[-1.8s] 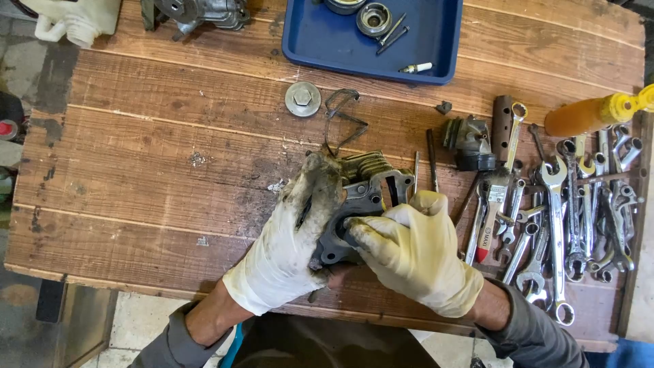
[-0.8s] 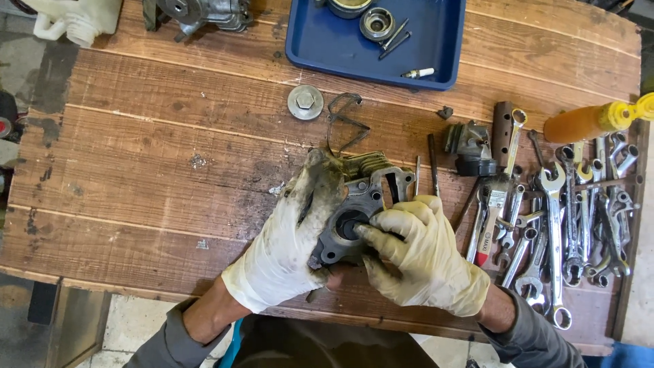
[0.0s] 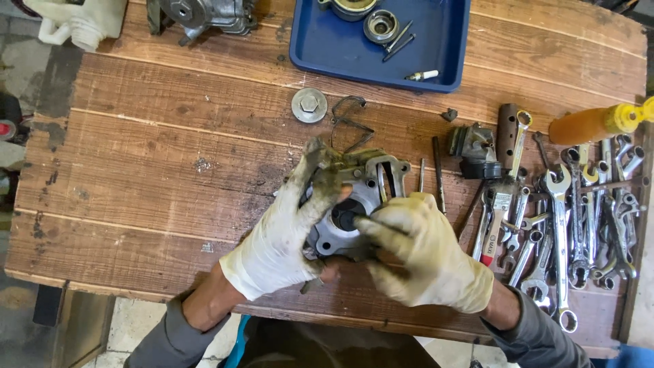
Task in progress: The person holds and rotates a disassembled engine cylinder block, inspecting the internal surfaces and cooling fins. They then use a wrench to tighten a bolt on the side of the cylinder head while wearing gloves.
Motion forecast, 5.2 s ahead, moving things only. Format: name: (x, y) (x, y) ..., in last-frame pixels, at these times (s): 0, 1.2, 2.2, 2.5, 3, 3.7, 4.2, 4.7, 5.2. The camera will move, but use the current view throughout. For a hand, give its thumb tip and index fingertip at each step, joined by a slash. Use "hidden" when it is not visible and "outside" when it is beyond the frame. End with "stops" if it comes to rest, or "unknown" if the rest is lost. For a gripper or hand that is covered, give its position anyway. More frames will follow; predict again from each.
grey finned engine cylinder head: (356, 208) (357, 194) (356, 195) (353, 194) (353, 192) (351, 191) (350, 193) (353, 191) (355, 190)
left hand: (350, 262)/(341, 184) (342, 244)/(346, 184) (342, 184)/(349, 139) (341, 185)/(350, 143) (343, 183)/(348, 143) (339, 183)/(344, 144) (341, 185)/(340, 149) (335, 191)/(344, 181) (341, 191)/(348, 179)
right hand: (371, 263)/(367, 218) (383, 203)/(376, 181) (379, 196)/(382, 196) (375, 202)/(376, 196) (379, 196)/(377, 188) (381, 195)/(383, 186) (374, 197)/(379, 188) (379, 198)/(376, 188) (383, 197)/(387, 182)

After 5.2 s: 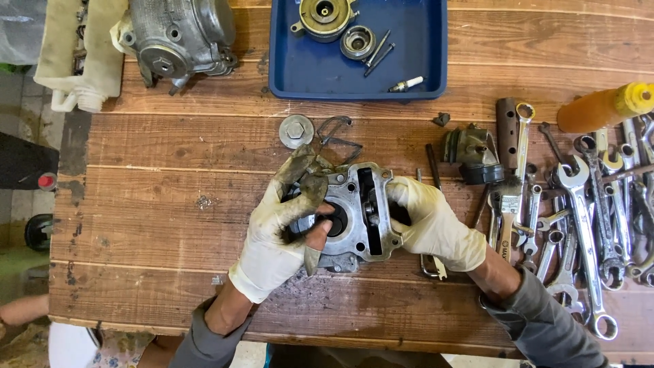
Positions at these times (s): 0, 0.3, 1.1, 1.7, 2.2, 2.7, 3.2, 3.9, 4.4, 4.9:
right hand: (376, 214)/(378, 199) (371, 212)/(376, 205) (373, 220)/(381, 204) (379, 209)/(389, 218) (377, 210)/(386, 216) stops

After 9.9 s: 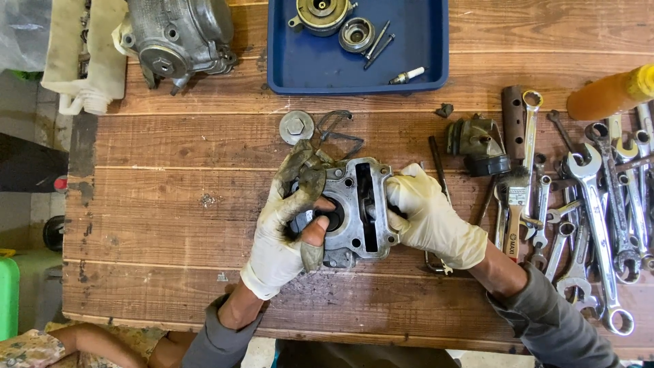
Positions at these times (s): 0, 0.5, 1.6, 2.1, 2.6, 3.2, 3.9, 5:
left hand: (327, 215)/(330, 201) (325, 212)/(330, 199) (310, 196)/(298, 166) stops
right hand: (374, 206)/(390, 203) (372, 210)/(385, 206) (376, 195)/(380, 202) (399, 184)/(376, 198) (381, 199)/(388, 204) (376, 199)/(387, 203) (383, 195)/(388, 208) (373, 195)/(393, 209)

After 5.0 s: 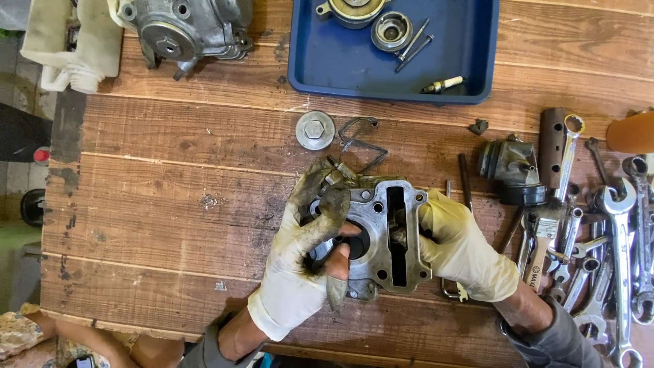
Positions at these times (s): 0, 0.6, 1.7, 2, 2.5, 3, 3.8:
left hand: (332, 219)/(318, 179) (343, 242)/(324, 189) (339, 232)/(323, 189) (336, 229)/(323, 190) (331, 224)/(320, 185) (332, 225)/(322, 188) (332, 219)/(317, 179)
right hand: (404, 224)/(423, 240) (407, 226)/(418, 236) (407, 221)/(428, 238) (412, 223)/(410, 230) (405, 224)/(425, 239) stops

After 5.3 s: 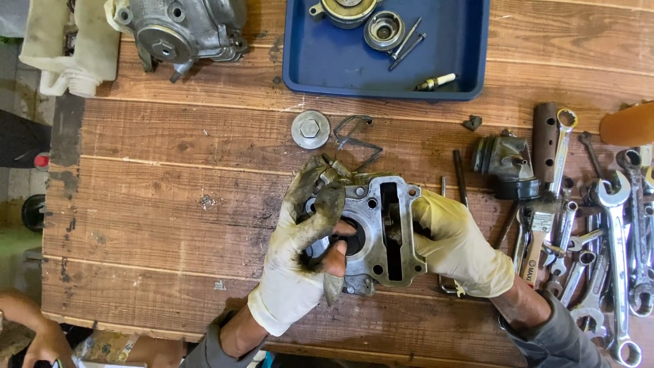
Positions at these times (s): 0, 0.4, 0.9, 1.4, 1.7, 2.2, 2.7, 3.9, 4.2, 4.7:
left hand: (332, 228)/(319, 192) (327, 222)/(321, 193) (334, 225)/(315, 179) (334, 225)/(319, 185) (326, 223)/(316, 184) (328, 218)/(312, 175) (332, 228)/(325, 200) (332, 222)/(311, 175) (331, 222)/(314, 174) (346, 242)/(322, 184)
right hand: (394, 223)/(400, 229) (398, 224)/(408, 228) (399, 220)/(406, 231) (397, 225)/(409, 231) (400, 222)/(410, 231) (400, 223)/(406, 228) (399, 221)/(411, 233) (400, 221)/(415, 233) (399, 222)/(419, 235) (397, 227)/(401, 231)

